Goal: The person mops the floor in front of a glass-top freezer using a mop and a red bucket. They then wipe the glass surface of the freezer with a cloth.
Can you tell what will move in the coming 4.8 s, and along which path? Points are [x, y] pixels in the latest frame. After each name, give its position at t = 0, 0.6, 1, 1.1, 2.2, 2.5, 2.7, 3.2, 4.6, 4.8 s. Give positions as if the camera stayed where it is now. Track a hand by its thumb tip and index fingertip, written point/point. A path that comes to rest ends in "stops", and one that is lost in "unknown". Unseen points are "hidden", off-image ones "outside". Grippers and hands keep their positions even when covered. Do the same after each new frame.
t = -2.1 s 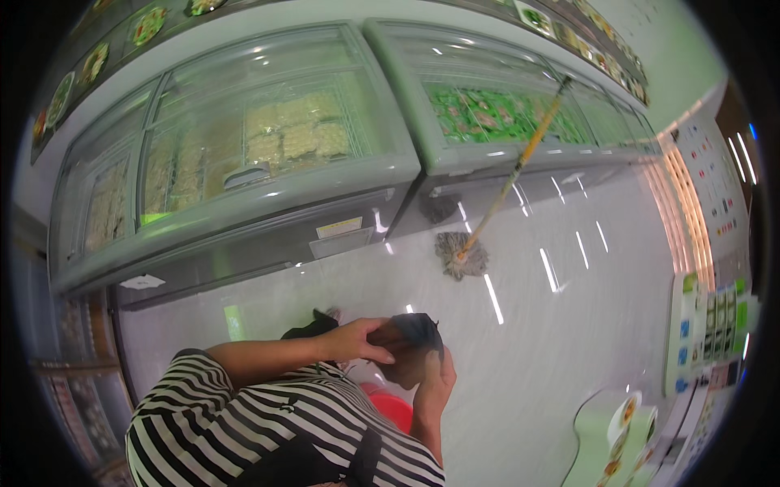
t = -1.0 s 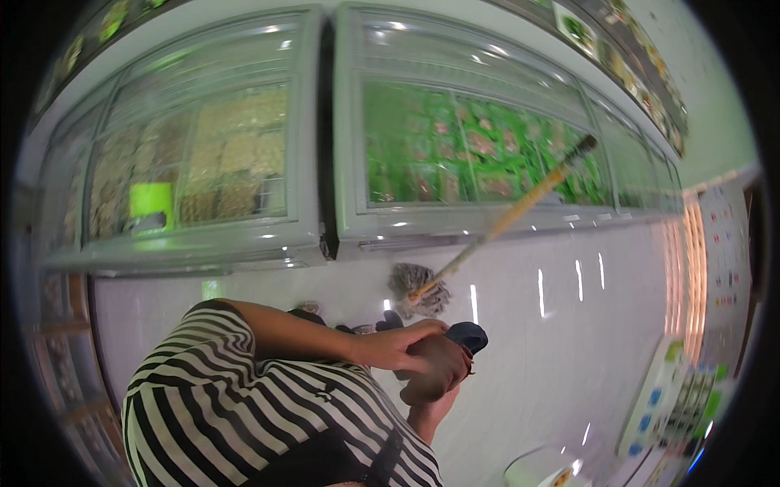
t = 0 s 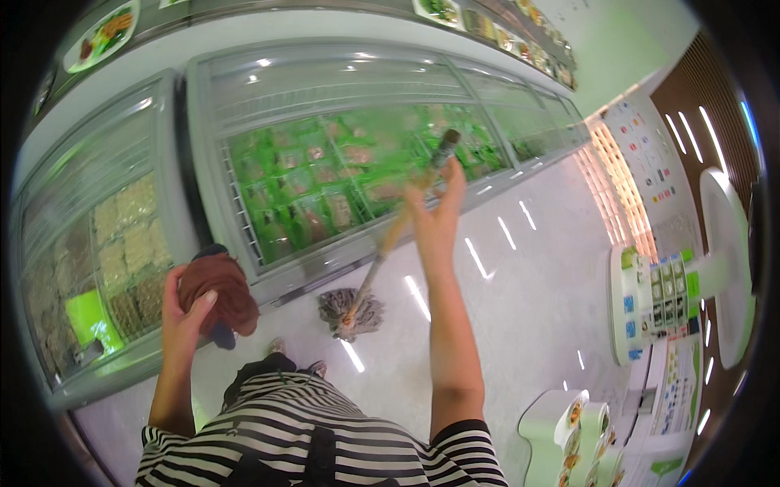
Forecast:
string mop with orange handle: [381, 253] [359, 270] [376, 273] [382, 275] [449, 375] [447, 396] [467, 393] [469, 344] [523, 208] [528, 227]
bunch of brown and dark blue cloths: [217, 295] [214, 294] [192, 280] [192, 279] [182, 283] stops
left hand: [212, 295]/[195, 264] [212, 294]/[198, 274] [185, 282]/[166, 258] [189, 284]/[169, 258] [415, 376]/[426, 357] [454, 408]/[466, 399] [491, 431]/[506, 422] [505, 410]/[521, 398] [526, 208]/[531, 204] [550, 243]/[554, 240]
right hand: [410, 187]/[454, 159] [452, 151]/[458, 128] [483, 185]/[493, 162] [496, 196]/[508, 174] [619, 461]/[614, 454] unknown

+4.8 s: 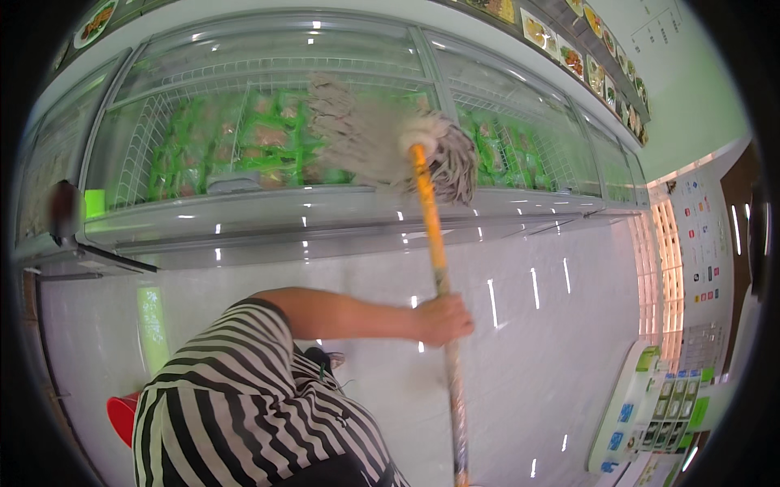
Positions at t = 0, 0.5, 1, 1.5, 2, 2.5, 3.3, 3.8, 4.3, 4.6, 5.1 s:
string mop with orange handle: [442, 286] [401, 277] [479, 226] [558, 213] [571, 207] [590, 219] [613, 222] [630, 212] [632, 238] [624, 231] [632, 212]
left hand: [451, 332]/[459, 329] [440, 305]/[439, 296] [516, 249]/[515, 246] [569, 222]/[569, 220] [583, 214]/[585, 211] [614, 231]/[620, 230] [623, 232]/[626, 231] [631, 212]/[634, 211] [646, 239]/[646, 238] [644, 236]/[644, 235] [642, 218]/[644, 216]
right hand: outside [533, 479]/[528, 477] [542, 459]/[541, 453] [560, 407]/[560, 400] [590, 370]/[590, 363] [616, 370]/[614, 367] [622, 338]/[621, 335] [643, 296]/[641, 294] [657, 314]/[656, 312] [656, 317]/[654, 314] [655, 284]/[653, 282]

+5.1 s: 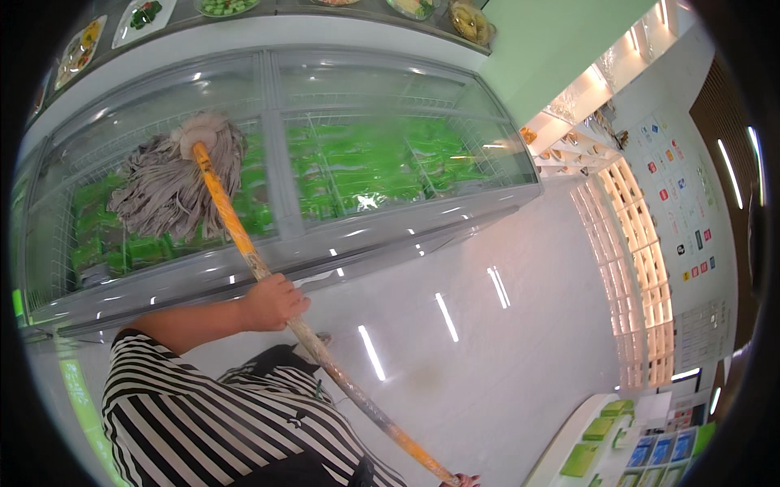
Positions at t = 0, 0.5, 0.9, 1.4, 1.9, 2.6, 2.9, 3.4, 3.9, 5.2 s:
string mop with orange handle: [268, 286] [395, 276] [463, 232] [498, 208] [548, 206] [529, 215] [509, 197] [476, 218] [495, 219] [514, 247]
left hand: [290, 315]/[303, 307] [436, 290]/[443, 286] [488, 242]/[494, 240] [522, 217]/[529, 214] [564, 222]/[565, 221] [564, 231]/[564, 230] [536, 206]/[536, 205] [503, 212]/[505, 208] [537, 220]/[537, 217] [564, 237]/[564, 233]
right hand: outside/[475, 481] outside [512, 428]/[514, 428] [588, 359]/[586, 354] [606, 314]/[604, 311] [592, 246]/[590, 244] [588, 236]/[585, 235] [588, 226]/[584, 224] [605, 265]/[603, 265] [595, 258]/[593, 258]

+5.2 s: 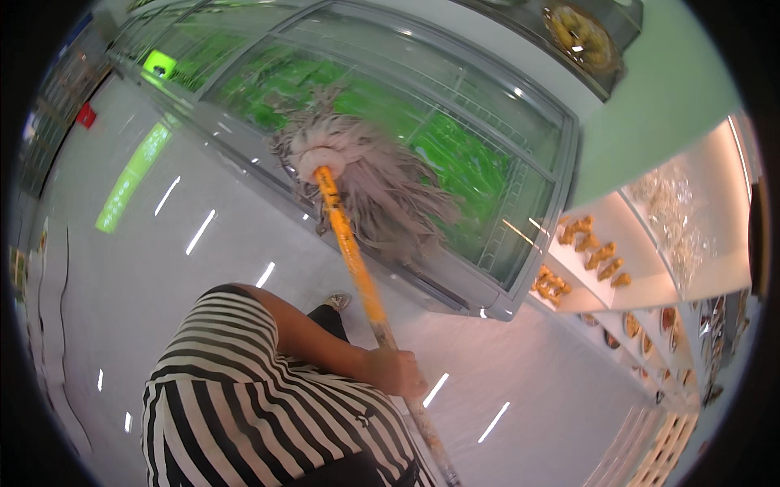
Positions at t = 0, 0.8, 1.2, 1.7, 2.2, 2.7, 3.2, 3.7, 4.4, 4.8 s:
string mop with orange handle: [380, 326] [465, 206] [534, 251] [471, 151] [372, 34] [240, 49] [176, 108] [185, 93] [166, 88] [145, 66]
left hand: [409, 385]/[415, 381] [473, 252]/[471, 246] [517, 297]/[520, 292] [473, 177]/[475, 171] [375, 127]/[384, 92] [284, 229]/[284, 166] [161, 239]/[177, 235] [128, 213]/[134, 212] [87, 218]/[88, 217] [111, 143]/[108, 143]
right hand: outside [453, 468]/[452, 461] [491, 435]/[490, 425] [525, 394]/[523, 381] [490, 169]/[511, 156] [298, 200]/[318, 156] [177, 208]/[170, 183] [218, 79]/[220, 83] [150, 97]/[153, 99] [153, 65]/[154, 67]

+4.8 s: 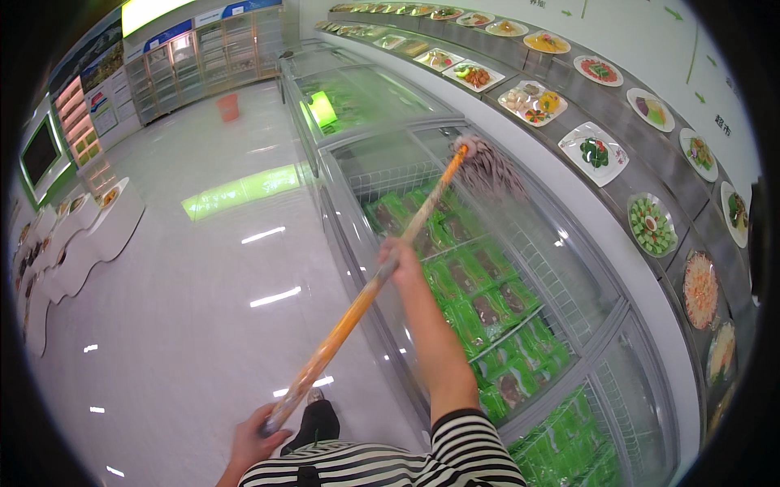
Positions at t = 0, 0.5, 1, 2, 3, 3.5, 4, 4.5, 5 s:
string mop with orange handle: [392, 262] [345, 233] [356, 230] [306, 148] [374, 221] [295, 195] [257, 175] [264, 162] [274, 117]
left hand: [290, 433]/[274, 410] [197, 300]/[203, 278] [227, 225]/[224, 218] [181, 154]/[175, 158] [259, 171]/[260, 168] [192, 167]/[188, 167] [140, 191]/[137, 190] [143, 229]/[142, 226] [181, 177]/[179, 174]
right hand: [392, 241]/[391, 244] [377, 225]/[376, 230] [385, 240]/[380, 245] [297, 141]/[298, 139] [452, 269]/[453, 267] [353, 221]/[359, 222] [265, 168]/[272, 170] [257, 148]/[267, 155] [280, 114]/[285, 117]

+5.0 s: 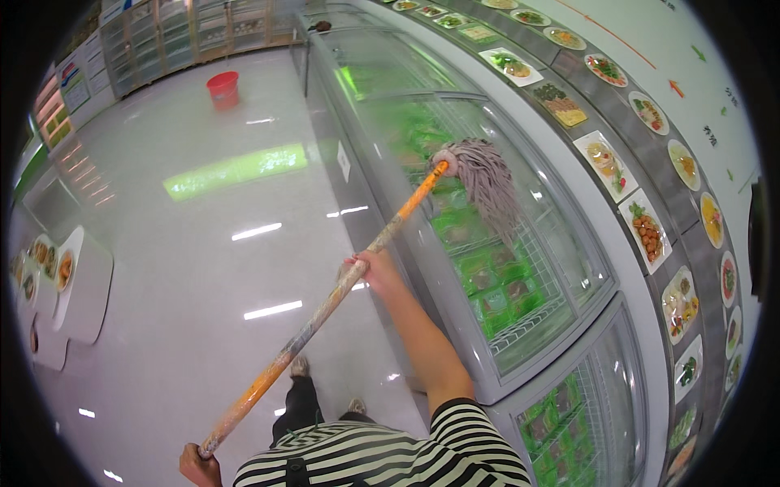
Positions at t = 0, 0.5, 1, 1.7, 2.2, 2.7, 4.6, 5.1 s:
string mop with orange handle: [351, 278] [400, 240] [453, 260] [375, 142] [381, 93] [429, 134] [340, 77] [352, 58]
left hand: [200, 450]/[198, 453] [189, 275]/[179, 284] [274, 215]/[267, 214] [166, 183]/[164, 179] [227, 108]/[228, 104] [265, 102]/[266, 100] [185, 81]/[186, 75] [233, 64]/[235, 60]
right hand: [355, 254]/[361, 249] [454, 234]/[454, 232] [519, 280]/[519, 280] [381, 131]/[380, 132] [405, 96]/[405, 98] [459, 150]/[458, 151] [356, 73]/[356, 76] [369, 61]/[367, 62]

